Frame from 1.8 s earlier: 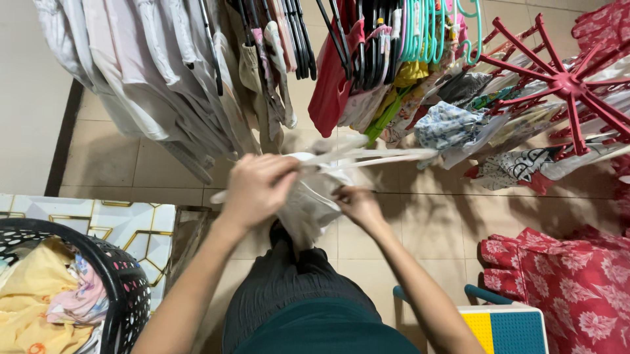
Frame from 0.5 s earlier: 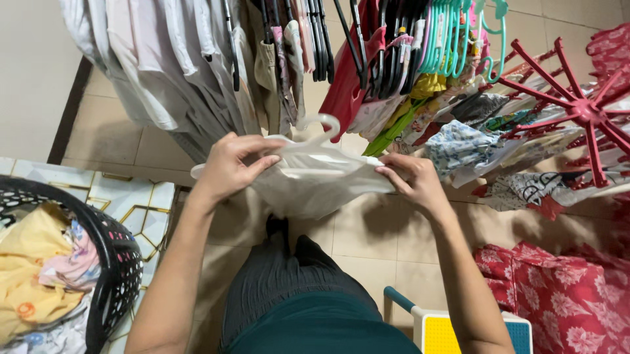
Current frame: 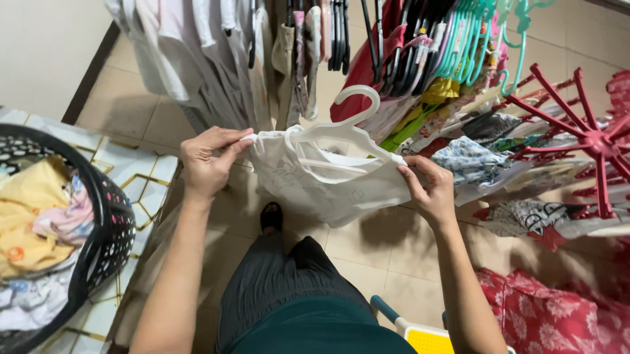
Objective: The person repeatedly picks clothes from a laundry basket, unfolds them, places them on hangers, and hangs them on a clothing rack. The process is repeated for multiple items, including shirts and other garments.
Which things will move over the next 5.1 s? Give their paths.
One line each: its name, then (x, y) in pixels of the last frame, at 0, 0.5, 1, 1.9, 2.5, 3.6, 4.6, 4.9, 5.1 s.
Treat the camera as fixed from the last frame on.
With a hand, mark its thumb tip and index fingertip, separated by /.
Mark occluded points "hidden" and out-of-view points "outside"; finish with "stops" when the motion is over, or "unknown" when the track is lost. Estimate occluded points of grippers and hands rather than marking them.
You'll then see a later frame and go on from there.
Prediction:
white plastic hanger: (337, 133) (322, 124) (269, 160) (224, 88) (229, 35) (210, 68) (220, 12) outside outside
white sleeveless top: (325, 189) (303, 181) (249, 167) (214, 143) (221, 92) (192, 131) (214, 91) (236, 53) (233, 42)
left hand: (248, 140)/(247, 129) (204, 144)/(190, 128) (276, 156)/(278, 156) (224, 74)/(239, 80) (229, 26)/(243, 31) (208, 73)/(225, 82) (225, 9)/(231, 6) outside outside
right hand: (401, 167)/(402, 161) (396, 164)/(395, 159) (294, 166)/(292, 163) (252, 23)/outside (248, 11)/outside (257, 17)/(249, 6) (274, 35)/(264, 10) (272, 32)/outside (272, 32)/(258, 3)

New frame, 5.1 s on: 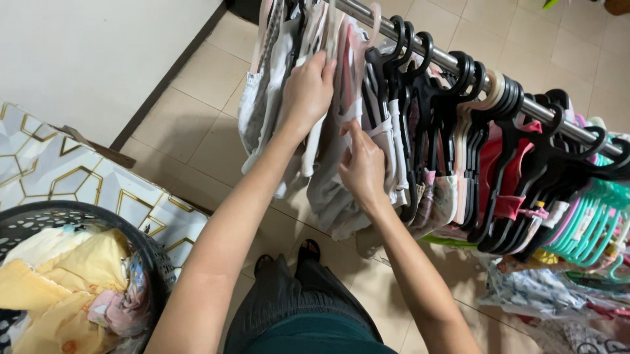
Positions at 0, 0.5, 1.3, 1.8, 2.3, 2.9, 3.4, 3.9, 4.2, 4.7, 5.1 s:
white plastic hanger: (327, 69) (323, 82) hidden hidden hidden hidden hidden hidden hidden hidden hidden
white sleeveless top: (307, 152) (319, 165) hidden hidden hidden hidden hidden hidden hidden hidden hidden
white ruffled shirt: hidden hidden hidden hidden hidden hidden hidden (122, 296) (98, 300) (72, 320) (128, 294)
yellow garment: (64, 295) (64, 295) (64, 295) (115, 326) outside outside outside stops
pink patterned garment: (118, 307) (118, 307) (118, 307) (183, 352) outside outside outside outside stops
pale blue printed garment: hidden hidden hidden hidden (159, 319) (166, 290) (161, 294) (45, 347) stops
left hand: (333, 59)/(326, 64) (329, 103)/(321, 82) (207, 289)/(184, 264) (230, 307)/(226, 276) (123, 318)/(107, 308) outside (97, 331)/(69, 321) (141, 314)/(124, 302) (100, 315)/(120, 313) outside/(58, 322) (82, 346)/(78, 320)
right hand: (351, 153)/(346, 128) (331, 153)/(351, 116) (177, 281)/(157, 251) (171, 297)/(153, 268) (170, 300)/(152, 276) (212, 279)/(202, 246) (180, 295)/(184, 269) (128, 297)/(125, 287) (144, 296)/(136, 280) (179, 294)/(171, 262) (167, 295)/(157, 262)

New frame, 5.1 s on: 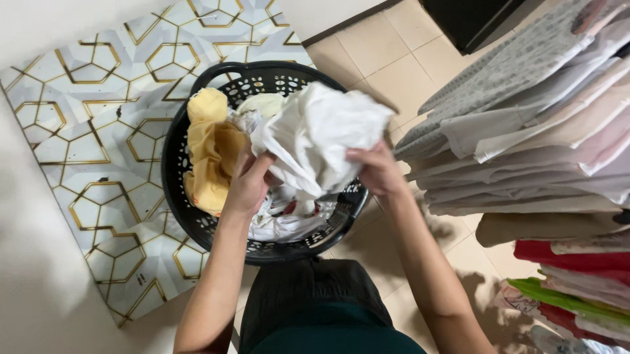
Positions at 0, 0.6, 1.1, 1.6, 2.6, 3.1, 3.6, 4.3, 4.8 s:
white ruffled shirt: (320, 136) (452, 237) (459, 297) (465, 318) (475, 226) (478, 295) (524, 321) (501, 306) (490, 303)
left hand: (270, 153)/(275, 132) (368, 241)/(373, 233) (424, 302)/(436, 289) (446, 272)/(462, 270) (523, 213)/(535, 214) (439, 277)/(449, 255) (519, 327)/(515, 322) (535, 310)/(540, 307) (546, 282)/(536, 293)
right hand: (351, 154)/(343, 127) (524, 236)/(519, 206) (471, 307)/(492, 271) (555, 353)/(553, 343) (443, 297)/(450, 288) (530, 314)/(506, 294) (553, 327)/(538, 300) (512, 309)/(515, 300) (482, 322)/(496, 311)

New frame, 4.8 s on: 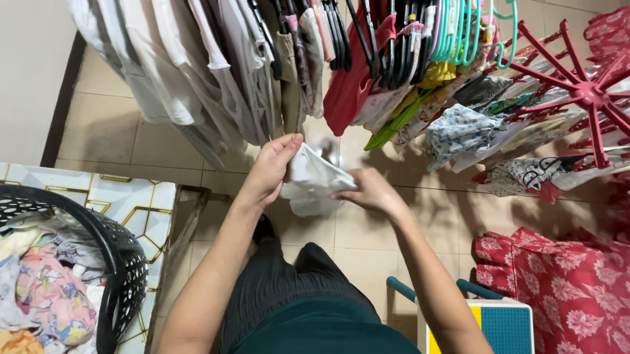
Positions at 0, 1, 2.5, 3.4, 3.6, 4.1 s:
white ruffled shirt: (315, 182) (347, 189) (371, 177) (320, 201) (333, 200) (340, 230)
left hand: (299, 138)/(307, 150) (325, 197)/(315, 168) (310, 199)/(311, 189) (361, 206)/(369, 195) (325, 183)/(333, 172) (341, 213)/(328, 208)
right hand: (340, 194)/(345, 176) (377, 161)/(355, 158) (448, 172)/(432, 159) (368, 200)/(360, 191) (387, 215)/(376, 213) (352, 231)/(349, 240)

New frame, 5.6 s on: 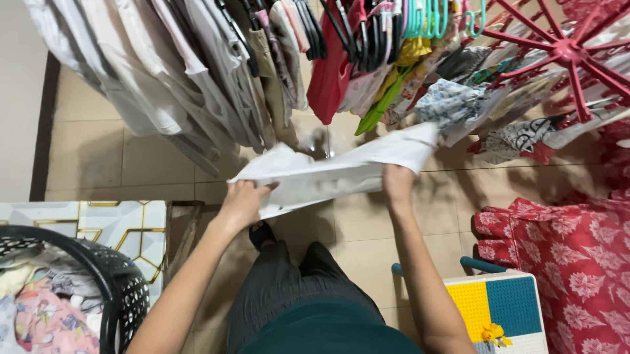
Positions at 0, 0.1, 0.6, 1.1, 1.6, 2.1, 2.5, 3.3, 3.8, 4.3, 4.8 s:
white ruffled shirt: (330, 175) (318, 180) (271, 160) (229, 131) (234, 152) (243, 136) (238, 142) (323, 172) (317, 187) (273, 184) (291, 192)
black plastic hanger: (343, 29) (343, 29) (343, 29) (343, 29) outside outside (389, 113) (334, 129) (346, 150) (255, 121) (276, 167)
left hand: (260, 205)/(272, 183) (249, 196)/(262, 172) (217, 138)/(174, 115) (222, 138)/(233, 124) (214, 146)/(220, 141) (228, 139)/(231, 133) (226, 131)/(230, 123) (298, 154)/(316, 119) (314, 165)/(326, 137) (235, 133)/(235, 118) (250, 176)/(264, 166)
right hand: (389, 155)/(392, 147) (373, 156)/(374, 147) (327, 160)/(324, 154) (308, 42)/(308, 34) (314, 23)/outside (336, 23)/(339, 4) (445, 167)/(435, 135) (374, 159)/(392, 140) (323, 190)/(323, 178) (359, 206)/(341, 197) (365, 176)/(359, 140)

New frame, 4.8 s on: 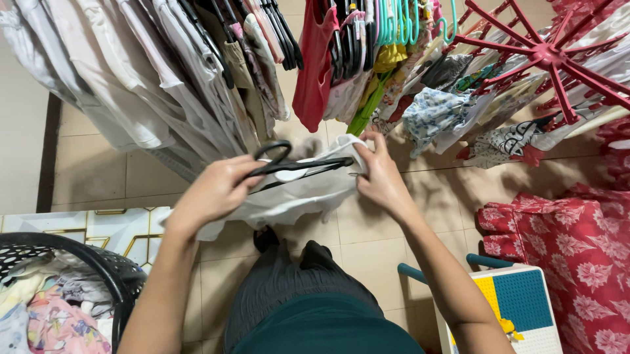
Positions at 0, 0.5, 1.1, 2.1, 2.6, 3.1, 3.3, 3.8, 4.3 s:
white ruffled shirt: (290, 195) (296, 186) (311, 180) (309, 173) (297, 167) (300, 158) (288, 150) (263, 133) (254, 100)
black plastic hanger: (276, 169) (286, 167) (337, 144) (299, 124) (267, 113) (257, 97) (251, 87) (234, 61) (231, 32)
left hand: (250, 181)/(263, 171) (276, 176)/(289, 160) (218, 171)/(220, 161) (229, 144)/(228, 139) (203, 120)/(198, 108) (211, 29)/(172, 3) (218, 29)/outside (169, 41)/outside (134, 35)/outside
right hand: (361, 175)/(353, 141) (362, 175)/(366, 145) (396, 156)/(397, 149) (398, 148)/(393, 126) (356, 139)/(358, 139) (339, 145)/(342, 146) (329, 136)/(332, 137) (310, 116)/(313, 115) (292, 99)/(294, 92)

